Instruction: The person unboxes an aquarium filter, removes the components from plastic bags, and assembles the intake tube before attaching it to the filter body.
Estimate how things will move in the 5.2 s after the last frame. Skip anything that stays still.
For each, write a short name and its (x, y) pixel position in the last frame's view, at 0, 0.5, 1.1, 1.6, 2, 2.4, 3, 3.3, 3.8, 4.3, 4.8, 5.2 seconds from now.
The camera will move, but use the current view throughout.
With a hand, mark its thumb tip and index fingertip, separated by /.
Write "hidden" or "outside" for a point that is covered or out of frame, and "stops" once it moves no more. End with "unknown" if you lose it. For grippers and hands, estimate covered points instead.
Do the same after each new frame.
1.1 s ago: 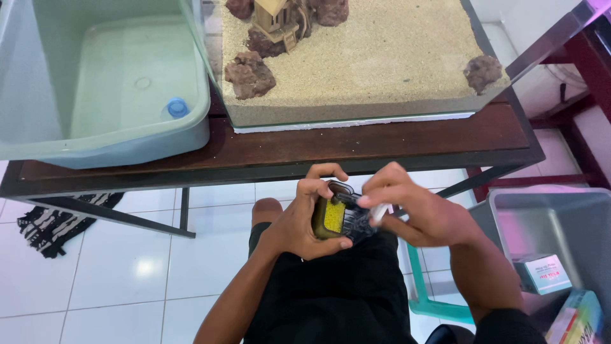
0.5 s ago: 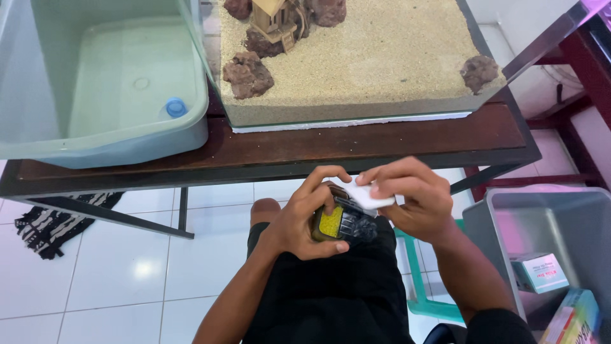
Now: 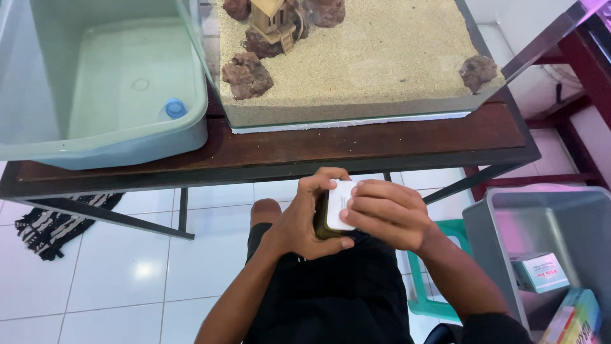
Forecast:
dark translucent aquarium filter with intake tube: (325, 218) (321, 222) (332, 234) (311, 197) (300, 200) (288, 179) (253, 90) (250, 6) hidden hidden hidden outside
white filter lid: (342, 204) (335, 210) (320, 206) (286, 188) (274, 192) (260, 167) (186, 23) outside hidden hidden hidden hidden
left hand: (354, 245)/(332, 190) (354, 246)/(341, 193) (339, 237)/(325, 200) (301, 222)/(294, 177) (270, 217)/(282, 179) (261, 179)/(269, 158) (184, 26)/(210, 33) outside unknown
right hand: (353, 213)/(341, 216) (344, 222)/(335, 220) (346, 217)/(330, 217) (329, 213)/(344, 149) (342, 212)/(329, 180) (346, 175)/(313, 169) (320, 97)/(295, 103) (343, 22)/(300, 43) outside outside unknown

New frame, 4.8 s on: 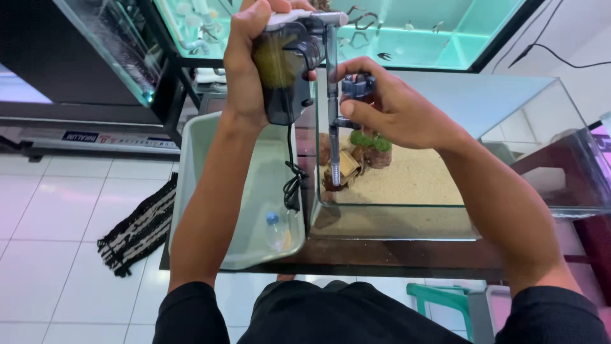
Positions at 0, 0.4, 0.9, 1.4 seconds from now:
dark translucent aquarium filter with intake tube: (291, 75) (308, 71) (318, 85) (317, 102)
white filter lid: (286, 17) (292, 37) (300, 62) (301, 80)
left hand: (261, 12)/(290, 17) (300, 38)/(300, 29) (304, 66)/(307, 57) (307, 82)/(307, 76)
right hand: (340, 105)/(333, 82) (332, 102)/(337, 76) (335, 108)/(337, 76) (335, 120)/(335, 94)

